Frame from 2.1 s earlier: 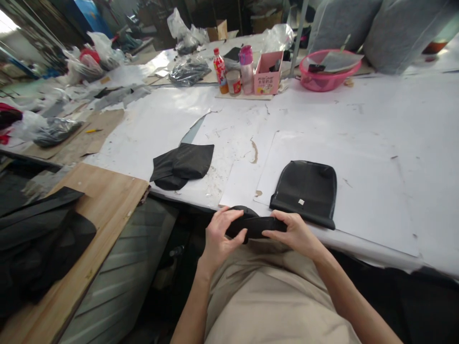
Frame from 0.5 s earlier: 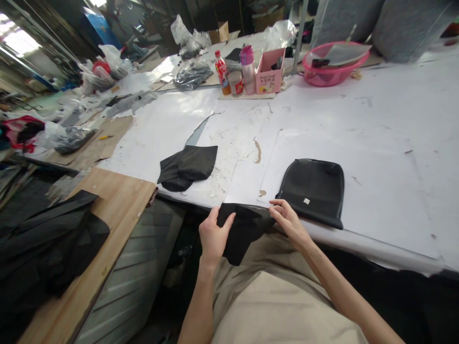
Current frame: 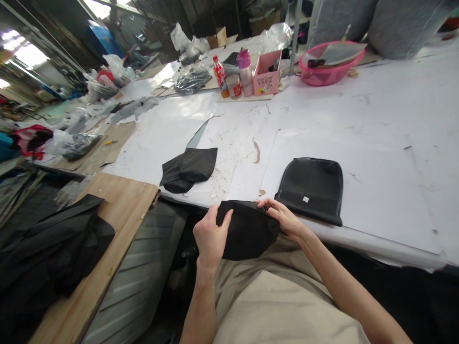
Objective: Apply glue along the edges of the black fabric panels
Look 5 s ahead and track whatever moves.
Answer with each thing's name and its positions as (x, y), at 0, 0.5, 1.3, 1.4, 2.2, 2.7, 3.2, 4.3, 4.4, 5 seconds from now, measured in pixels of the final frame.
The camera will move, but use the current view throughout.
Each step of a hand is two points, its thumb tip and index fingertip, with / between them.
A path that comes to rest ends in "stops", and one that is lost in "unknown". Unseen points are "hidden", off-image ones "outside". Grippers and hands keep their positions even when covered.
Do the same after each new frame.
black fabric panel: (247, 230) (243, 233) (248, 226) (247, 226) (248, 226) (249, 226) (261, 233) (260, 237) stops
left hand: (229, 210)/(222, 212) (228, 213)/(223, 215) (217, 215)/(219, 224) (216, 215)/(219, 224) (215, 217)/(217, 223) (217, 217)/(220, 225) (261, 223)/(254, 230) (257, 219)/(255, 234) (258, 220)/(256, 234) (259, 216)/(258, 229)
right hand: (268, 208)/(260, 208) (267, 219)/(269, 219) (274, 207)/(281, 213) (274, 206)/(281, 212) (277, 207)/(286, 213) (276, 209)/(286, 216) (262, 223)/(271, 227) (265, 232)/(271, 225) (265, 233)/(269, 224) (263, 231)/(269, 236)

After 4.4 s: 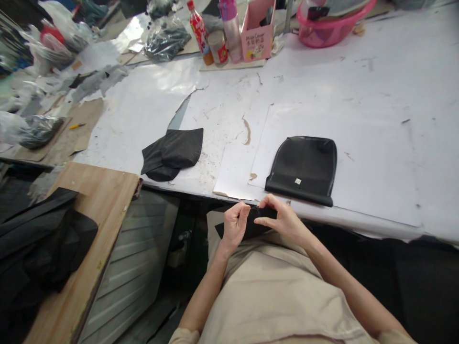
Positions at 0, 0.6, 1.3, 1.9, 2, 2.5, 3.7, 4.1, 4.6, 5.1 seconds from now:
black fabric panel: (252, 223) (251, 225) (254, 228) (259, 227) (259, 227) (261, 226) (259, 226) (258, 227) (247, 222) (246, 220)
left hand: (249, 206)/(247, 220) (250, 202)/(249, 215) (256, 208)/(253, 213) (257, 213)/(255, 216) (257, 213)/(255, 216) (259, 212)/(257, 216) (260, 212)/(257, 216) (259, 214)/(255, 217) (234, 209)/(230, 218) (229, 206)/(225, 216)
right hand: (256, 218)/(261, 210) (255, 217)/(260, 221) (255, 216)/(258, 221) (256, 210)/(259, 205) (258, 212)/(259, 204) (261, 211)/(260, 207) (261, 210)/(265, 213) (260, 211)/(264, 215) (263, 213)/(272, 216) (264, 206)/(273, 212)

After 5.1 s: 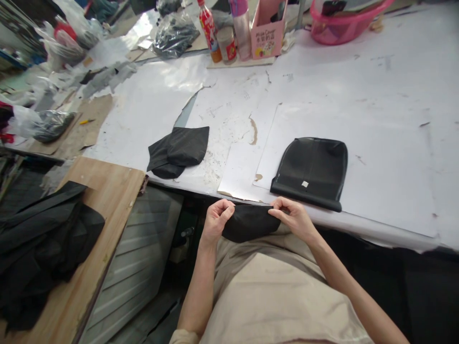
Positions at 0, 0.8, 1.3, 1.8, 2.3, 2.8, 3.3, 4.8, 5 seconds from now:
black fabric panel: (250, 222) (250, 222) (251, 227) (255, 220) (259, 224) (255, 226) (255, 228) (262, 230) (262, 230)
left hand: (233, 207)/(229, 216) (232, 205)/(229, 209) (249, 210)/(242, 218) (248, 210)/(246, 217) (253, 204)/(251, 217) (251, 201)/(249, 215) (255, 203)/(250, 212) (263, 210)/(259, 215) (263, 211)/(259, 216)
right hand: (269, 209)/(278, 215) (267, 205)/(275, 213) (257, 218)/(268, 216) (260, 211)/(266, 212) (263, 207)/(271, 219) (260, 217)/(266, 216) (266, 211)/(263, 217) (263, 210)/(263, 203) (264, 211)/(264, 202)

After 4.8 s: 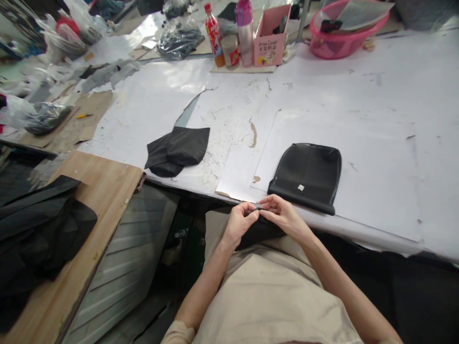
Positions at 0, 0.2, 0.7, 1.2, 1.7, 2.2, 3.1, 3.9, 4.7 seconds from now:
black fabric panel: (258, 230) (259, 231) (260, 231) (262, 230) (259, 234) (261, 232) (259, 233) (260, 231) (249, 225)
left hand: (260, 211)/(256, 216) (261, 212)/(256, 217) (260, 214)/(258, 217) (260, 214)/(257, 218) (260, 213)/(258, 218) (263, 216)/(258, 218) (268, 218)/(260, 219) (265, 217)/(258, 223) (231, 208)/(226, 218)
right hand: (260, 211)/(261, 205) (261, 212)/(261, 203) (262, 214)/(261, 204) (266, 210)/(264, 209) (265, 220)/(267, 221) (265, 213)/(267, 216) (264, 215)/(265, 216) (264, 216)/(267, 219) (272, 217)/(279, 221)

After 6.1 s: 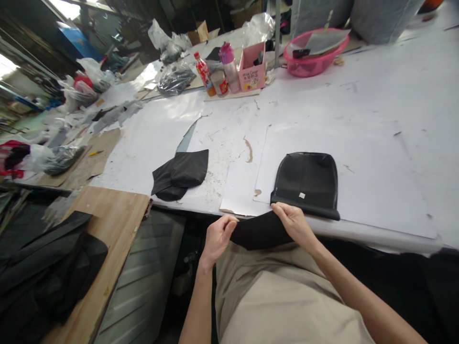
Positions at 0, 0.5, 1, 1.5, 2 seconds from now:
black fabric panel: (260, 231) (273, 236) (261, 225) (248, 236) (230, 215)
left hand: (241, 223)/(241, 226) (250, 225)/(238, 238) (230, 229)/(237, 225) (236, 233)/(233, 239) (217, 214)/(214, 209)
right hand: (271, 206)/(283, 220) (288, 200)/(304, 217) (293, 193)/(292, 207) (243, 210)/(249, 210) (268, 195)/(271, 192)

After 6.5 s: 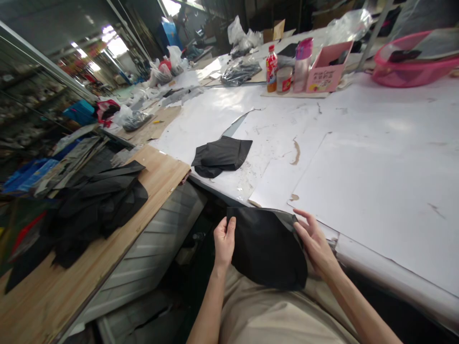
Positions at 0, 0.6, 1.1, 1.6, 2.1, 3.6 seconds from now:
black fabric panel: (262, 247) (263, 244) (262, 247) (263, 247) (265, 247) (287, 255)
black fabric panel with white label: (276, 245) (272, 245) (271, 248) (272, 248) (273, 251) (294, 259)
left hand: (235, 219)/(238, 226) (236, 222)/(237, 230) (234, 221)/(234, 234) (232, 223)/(235, 232) (231, 225)/(233, 231) (281, 228)/(276, 242)
right hand: (297, 223)/(292, 213) (293, 222)/(293, 226) (296, 221)/(297, 227) (298, 223)/(304, 230) (301, 224)/(307, 234) (290, 239)/(294, 242)

